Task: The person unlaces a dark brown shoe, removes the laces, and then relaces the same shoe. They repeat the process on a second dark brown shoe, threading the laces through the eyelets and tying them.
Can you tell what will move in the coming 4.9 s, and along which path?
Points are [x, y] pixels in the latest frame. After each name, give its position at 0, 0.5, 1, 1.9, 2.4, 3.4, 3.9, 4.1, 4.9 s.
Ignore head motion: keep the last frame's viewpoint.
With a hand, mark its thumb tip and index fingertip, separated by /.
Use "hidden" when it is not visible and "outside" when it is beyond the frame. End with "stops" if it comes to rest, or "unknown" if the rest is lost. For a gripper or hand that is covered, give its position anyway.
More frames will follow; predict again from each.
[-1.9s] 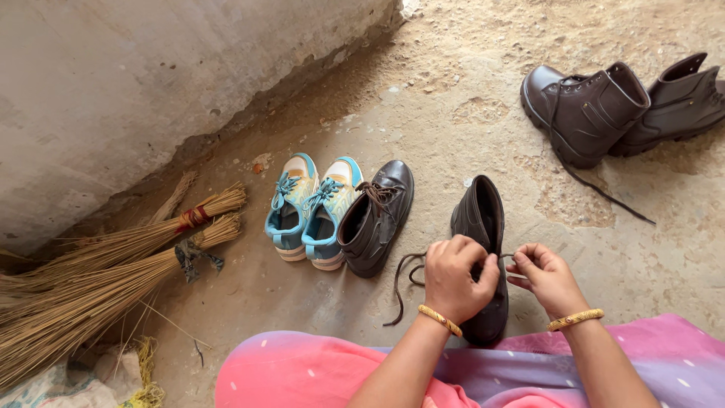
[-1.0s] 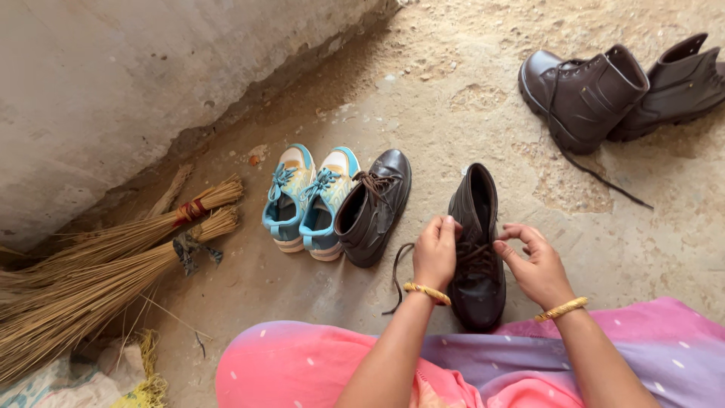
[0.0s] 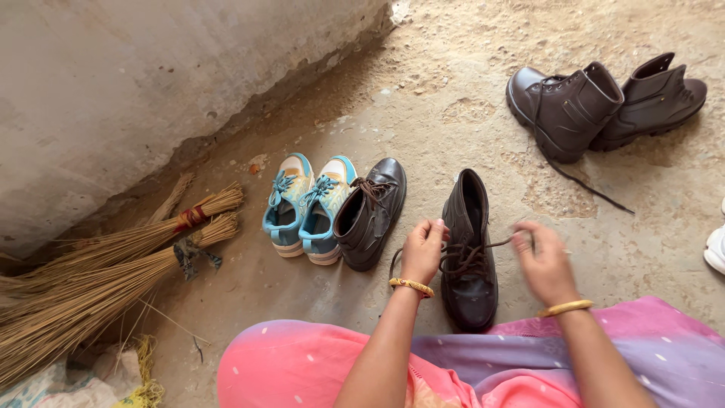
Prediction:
brown shoelace: [471, 254] [481, 247] [480, 252] [485, 247] [472, 251] [479, 243] [469, 248] stops
left hand: [441, 220]/[447, 234] [458, 244]/[447, 251] [452, 243]/[444, 247] [504, 279]/[511, 296] [435, 265]/[423, 262] [475, 245]/[456, 238] [452, 237]/[454, 237] [451, 237]/[455, 239] [459, 241]/[456, 231]
right hand: [513, 237]/[518, 230] [556, 239]/[562, 239] [507, 249]/[505, 248] [565, 242]/[548, 226] [529, 255]/[539, 240] [486, 248]/[491, 245] [477, 252]/[482, 247] [474, 253]/[476, 247] [473, 250]/[472, 240]

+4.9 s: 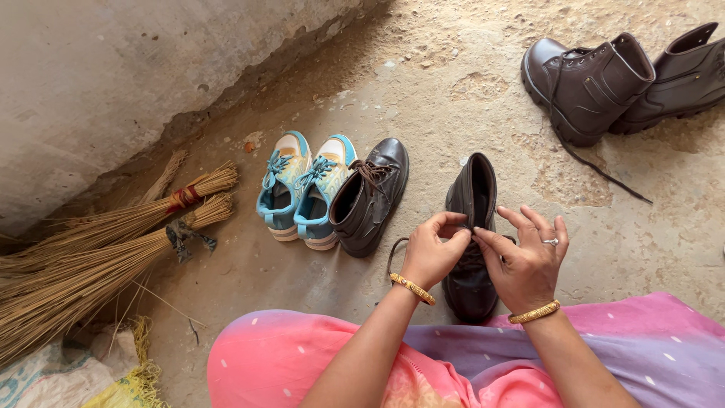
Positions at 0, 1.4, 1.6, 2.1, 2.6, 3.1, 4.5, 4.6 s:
left hand: [465, 232]/[462, 221] [399, 202]/[411, 203] [419, 199]/[423, 202] [412, 209]/[403, 213] [443, 232]/[431, 215] [448, 227]/[448, 208] [466, 243]/[460, 240] [464, 239]/[459, 236]
right hand: [480, 242]/[479, 232] [507, 245]/[521, 232] [493, 251]/[515, 233] [472, 269]/[500, 240] [475, 270]/[501, 240] [461, 302]/[459, 248] [497, 239]/[488, 212] [486, 237]/[483, 214]

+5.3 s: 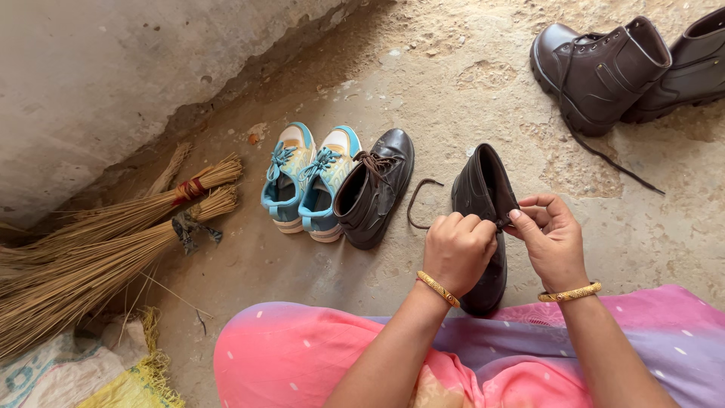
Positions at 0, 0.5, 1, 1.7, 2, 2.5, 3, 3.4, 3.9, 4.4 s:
dark brown ankle shoe: [487, 218] [487, 218] [477, 228] [477, 228] [479, 228] [480, 229] [480, 229] stops
brown shoelace: [500, 226] [500, 233] [485, 225] [485, 225] [486, 228] [487, 227] [488, 226] [488, 227] [497, 220] [491, 235]
left hand: [493, 235]/[487, 238] [491, 234]/[494, 228] [452, 191]/[454, 197] [465, 217]/[462, 223] [466, 216]/[463, 223] [466, 216]/[463, 224] [466, 216]/[463, 223] [463, 216]/[460, 223] [531, 266]/[521, 252] [433, 254]/[435, 259]
right hand: [516, 213]/[521, 203] [511, 222]/[505, 214] [551, 207]/[550, 206] [535, 211]/[536, 212] [502, 224]/[508, 221] [509, 218]/[513, 213] [524, 210]/[527, 207] [516, 217]/[518, 221] [575, 229]/[556, 222] [576, 236]/[572, 226]

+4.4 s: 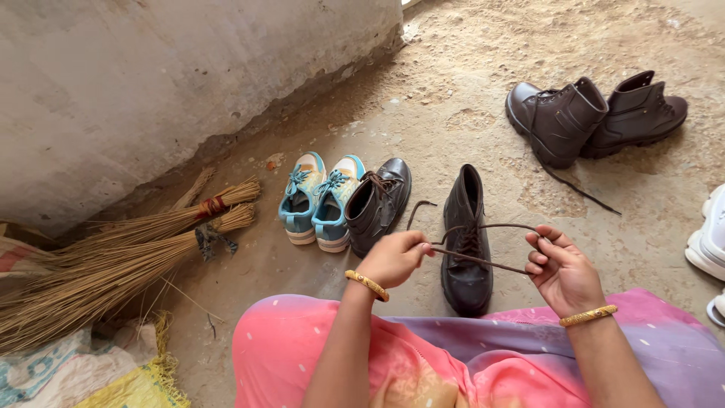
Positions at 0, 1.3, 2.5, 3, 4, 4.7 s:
brown shoelace: [476, 236] [482, 222] [470, 230] [466, 233] [453, 223] [462, 233]
left hand: [428, 247]/[429, 255] [475, 213]/[464, 218] [461, 227]/[459, 226] [438, 206]/[440, 207] [342, 185]/[355, 187] [457, 222]/[434, 193]
right hand: [545, 239]/[542, 231] [492, 223]/[494, 216] [475, 227]/[474, 221] [511, 214]/[513, 209] [466, 251]/[496, 224] [471, 249]/[489, 232]

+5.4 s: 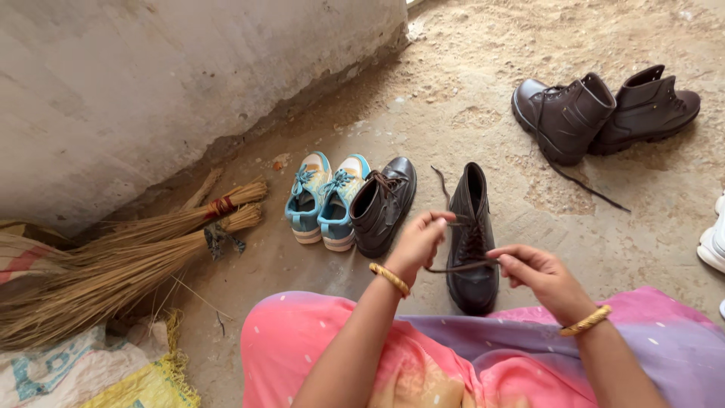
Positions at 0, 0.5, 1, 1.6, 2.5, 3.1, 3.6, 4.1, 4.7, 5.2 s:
dark brown ankle shoe: [471, 238] [471, 238] [471, 238] [474, 216] [473, 223] [473, 231] stops
brown shoelace: [468, 236] [482, 240] [477, 224] [487, 225] [486, 229] [481, 231] [479, 229] [479, 229] [483, 237] [480, 253]
left hand: [440, 226]/[449, 223] [482, 256]/[482, 234] [472, 225]/[469, 222] [485, 227]/[484, 221] [465, 204]/[466, 207] [462, 215]/[457, 226] [462, 213]/[456, 227] [463, 214]/[456, 229] [471, 235]/[464, 238] [480, 245]/[464, 253]
right hand: [506, 262]/[492, 257] [498, 248]/[493, 247] [488, 222]/[484, 208] [498, 222]/[501, 212] [517, 219]/[525, 210] [518, 219]/[512, 222] [501, 220]/[502, 227] [489, 224]/[491, 225] [506, 237]/[495, 241] [486, 265]/[479, 260]

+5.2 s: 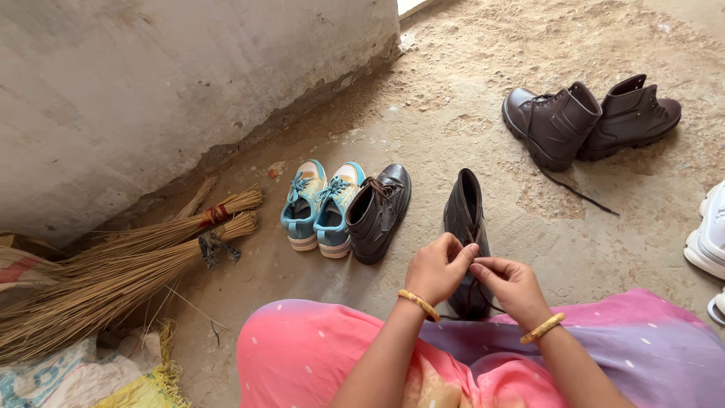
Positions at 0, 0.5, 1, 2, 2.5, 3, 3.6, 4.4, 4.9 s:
brown shoelace: [472, 258] [471, 248] [478, 237] [471, 242] [474, 238] [467, 237] [478, 237] [477, 239] [471, 234]
left hand: [473, 251]/[457, 259] [463, 234]/[472, 232] [474, 236]/[472, 239] [470, 234]/[469, 241] [461, 236]/[458, 237] [443, 225]/[437, 237] [467, 236]/[474, 228] [476, 245]/[474, 242] [470, 236]/[464, 235]
right hand: [479, 270]/[472, 265] [487, 268]/[482, 261] [490, 250]/[487, 216] [481, 254]/[501, 224] [520, 235]/[526, 229] [515, 247]/[505, 260] [507, 230]/[499, 225] [484, 238]/[486, 227] [482, 236]/[473, 223]

